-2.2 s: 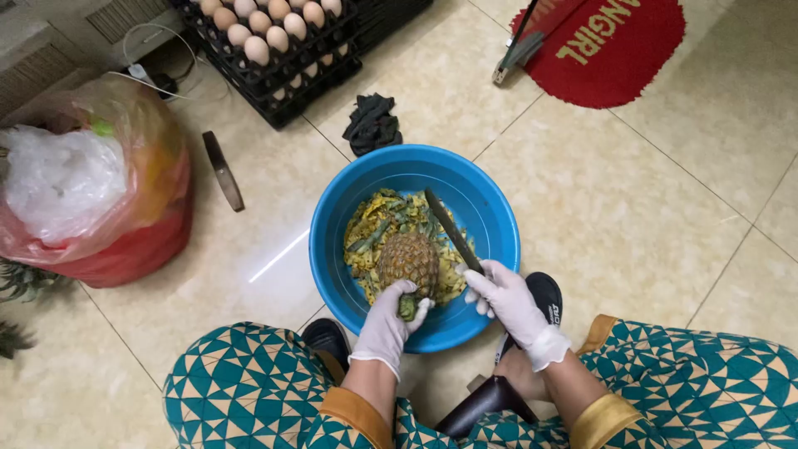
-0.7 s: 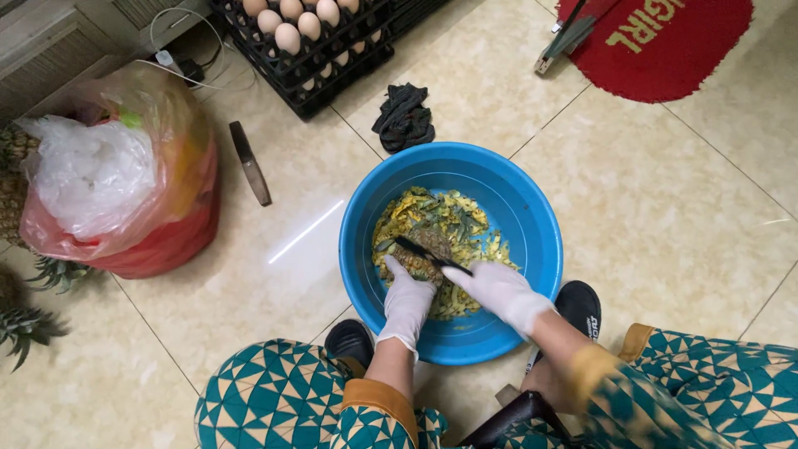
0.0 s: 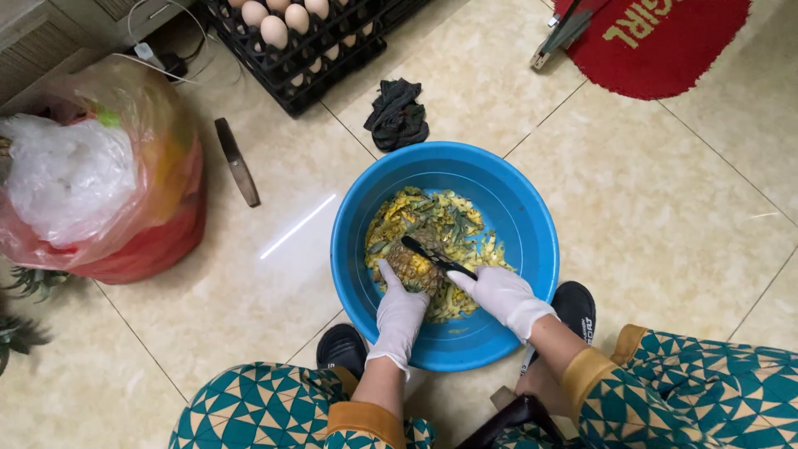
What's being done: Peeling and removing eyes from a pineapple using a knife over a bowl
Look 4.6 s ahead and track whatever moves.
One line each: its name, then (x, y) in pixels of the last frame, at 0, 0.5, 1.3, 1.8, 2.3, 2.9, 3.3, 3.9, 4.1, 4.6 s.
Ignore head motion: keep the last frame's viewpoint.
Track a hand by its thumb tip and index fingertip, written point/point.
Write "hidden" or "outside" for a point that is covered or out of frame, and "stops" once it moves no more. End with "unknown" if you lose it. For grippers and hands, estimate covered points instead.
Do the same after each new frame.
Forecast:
long dark knife with reddish handle: (445, 263) (442, 252) (452, 285) (431, 258) (440, 245) (443, 239) (452, 283) (448, 265) (445, 265) (442, 249)
left hand: (426, 297)/(379, 261) (418, 299)/(378, 261) (419, 278)/(380, 266) (425, 295)/(381, 269) (423, 299)/(381, 270) (423, 304)/(380, 271) (431, 289)/(429, 292) (442, 288)/(404, 292) (439, 287)/(403, 293) (438, 297)/(398, 296)
right hand: (451, 271)/(476, 288) (446, 259)/(470, 294) (464, 300)/(492, 302) (429, 262)/(462, 271) (436, 245)/(469, 272) (444, 245)/(460, 285) (464, 296)/(492, 301) (447, 273)/(480, 277) (444, 274)/(478, 281) (442, 254)/(472, 268)

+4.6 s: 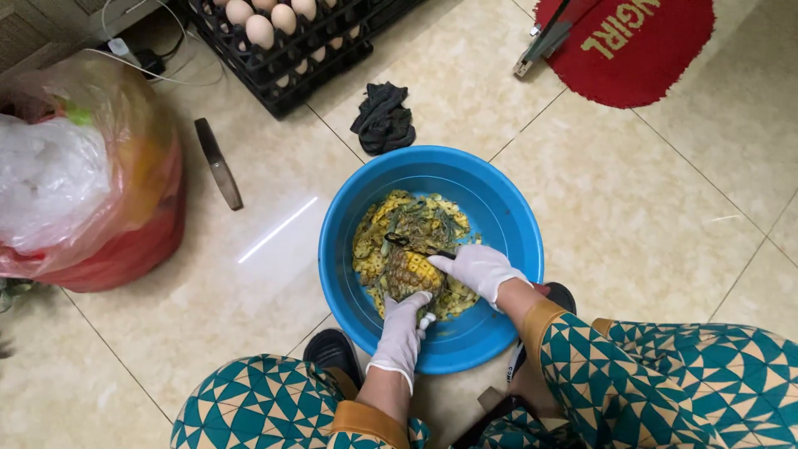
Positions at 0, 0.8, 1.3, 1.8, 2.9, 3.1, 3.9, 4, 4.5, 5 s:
pineapple with trimmed crown: (415, 272) (416, 263) (410, 255) (405, 267) (410, 270) (408, 272) (408, 266) (412, 265) (406, 257) (400, 263)
long dark knife with reddish handle: (431, 251) (453, 250) (447, 284) (430, 252) (432, 242) (435, 256) (449, 249) (442, 262) (440, 279) (427, 259)
left hand: (427, 299)/(386, 299) (424, 292)/(384, 287) (416, 284)/(375, 269) (418, 290)/(373, 271) (416, 301)/(369, 274) (414, 300)/(368, 277) (416, 288)/(412, 292) (417, 288)/(402, 289) (419, 287)/(371, 278) (415, 282)/(372, 280)
right hand: (432, 256)/(461, 269) (455, 250)/(463, 283) (458, 296)/(481, 293) (425, 254)/(455, 285) (426, 244)/(451, 286) (437, 260)/(465, 294) (446, 254)/(460, 293) (447, 270)/(467, 295) (447, 293)/(470, 290) (425, 262)/(458, 282)

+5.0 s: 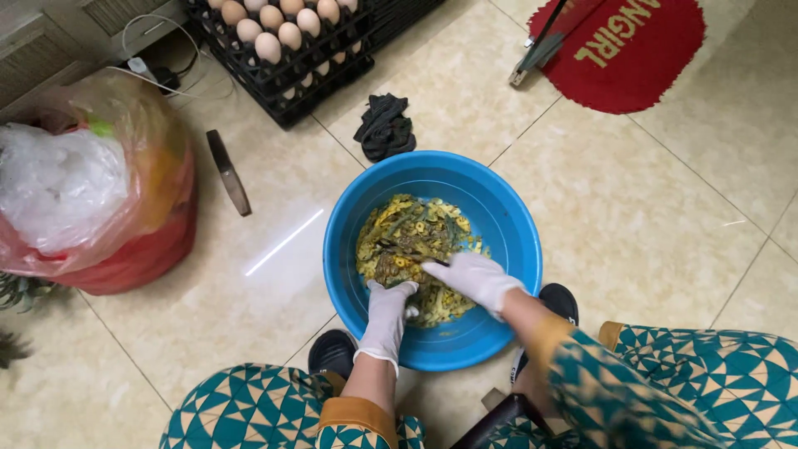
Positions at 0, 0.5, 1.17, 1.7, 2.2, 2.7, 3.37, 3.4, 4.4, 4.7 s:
pineapple with trimmed crown: (399, 266) (400, 269) (404, 269) (409, 250) (402, 239) (401, 243) (400, 244) (400, 245) (398, 249) (399, 238)
long dark knife with reddish handle: (423, 258) (420, 250) (423, 242) (456, 223) (438, 260) (420, 234) (416, 222) (416, 224) (433, 226) (438, 250)
left hand: (414, 283)/(373, 282) (414, 289)/(373, 285) (414, 293)/(377, 286) (419, 270)/(417, 273) (416, 266)/(407, 267) (424, 265)/(400, 266) (416, 266)/(395, 268) (415, 266)/(394, 268) (407, 281)/(395, 280) (407, 256)/(401, 260)
right hand: (420, 260)/(454, 282) (418, 254)/(450, 287) (418, 243)/(439, 282) (454, 219)/(460, 248) (446, 272)/(470, 271) (419, 241)/(446, 250) (416, 229)/(445, 244) (415, 229)/(446, 245) (430, 231)/(443, 271) (445, 261)/(467, 269)

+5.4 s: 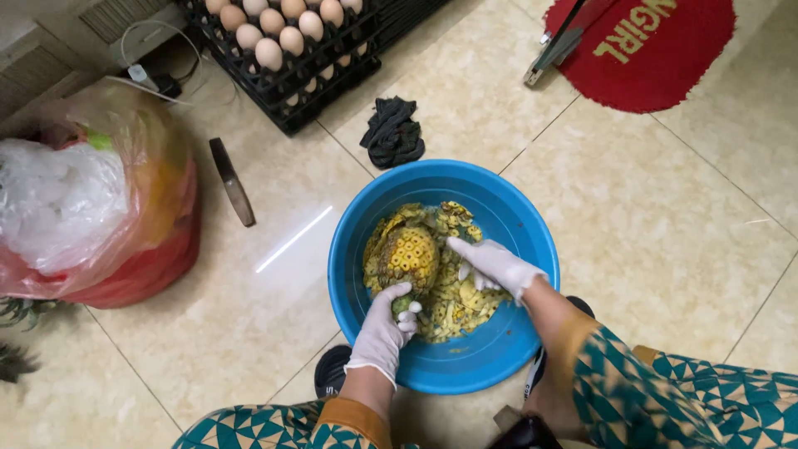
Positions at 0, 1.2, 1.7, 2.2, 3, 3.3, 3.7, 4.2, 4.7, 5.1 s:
pineapple with trimmed crown: (408, 258) (407, 256) (408, 246) (408, 242) (409, 240) (410, 239) (411, 243) (408, 249) stops
long dark knife with reddish handle: (450, 236) (433, 253) (464, 255) (452, 275) (450, 266) (447, 264) (440, 258) (426, 239) (428, 234) (438, 241)
left hand: (412, 285)/(407, 293) (411, 271)/(413, 284) (423, 281)/(377, 265) (420, 280)/(371, 256) (416, 271)/(373, 251) (416, 275)/(373, 252) (411, 278)/(373, 253) stops
right hand: (447, 240)/(461, 280) (434, 260)/(458, 279) (462, 264)/(472, 292) (455, 290)/(482, 286) (454, 278)/(479, 276) (446, 275)/(475, 273) (443, 268)/(470, 280) (424, 246)/(454, 259) (426, 242)/(455, 258) (434, 246)/(463, 284)

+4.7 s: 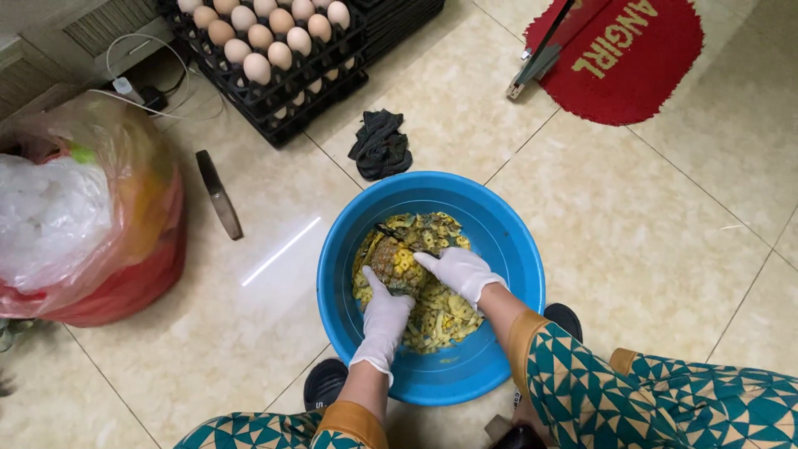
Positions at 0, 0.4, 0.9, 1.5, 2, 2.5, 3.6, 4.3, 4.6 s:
long dark knife with reddish handle: (416, 246) (427, 252) (432, 250) (437, 291) (418, 258) (423, 261) (434, 256) (435, 284) (426, 268)
left hand: (410, 307)/(365, 268) (412, 308)/(366, 270) (407, 312)/(364, 274) (411, 290)/(371, 274) (418, 293)/(372, 276) (415, 294)/(373, 278) (401, 310)/(371, 285) (403, 292)/(374, 284) (404, 293)/(371, 285)
right hand: (415, 254)/(443, 269) (423, 258)/(452, 295) (431, 258)/(449, 299) (442, 303)/(470, 312) (420, 267)/(446, 273) (427, 269)/(452, 293) (432, 263)/(445, 302) (439, 295)/(464, 312) (428, 277)/(450, 299)

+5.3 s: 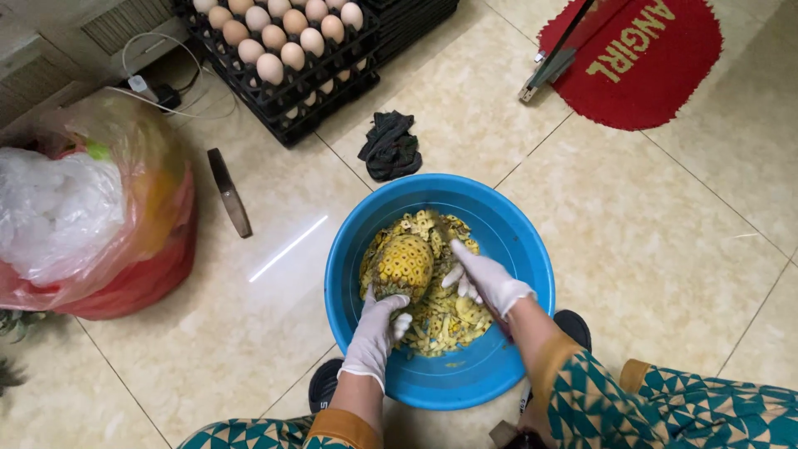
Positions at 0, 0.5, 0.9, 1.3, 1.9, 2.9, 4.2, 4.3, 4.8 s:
long dark knife with reddish handle: (454, 244) (446, 286) (445, 284) (424, 259) (434, 254) (438, 258) (452, 247) (454, 251) (449, 293)
left hand: (408, 299)/(381, 287) (414, 287)/(377, 270) (416, 290)/(372, 268) (417, 294)/(377, 270) (413, 299)/(377, 275) (408, 301)/(373, 275) (412, 302)/(366, 293) (412, 296)/(385, 289) (412, 293)/(374, 274)
right hand: (454, 242)/(444, 282) (455, 307)/(479, 295) (447, 299)/(478, 298) (429, 268)/(453, 275) (434, 262)/(459, 291) (437, 262)/(464, 274) (451, 240)/(445, 291) (453, 255)/(458, 303) (457, 309)/(480, 308)

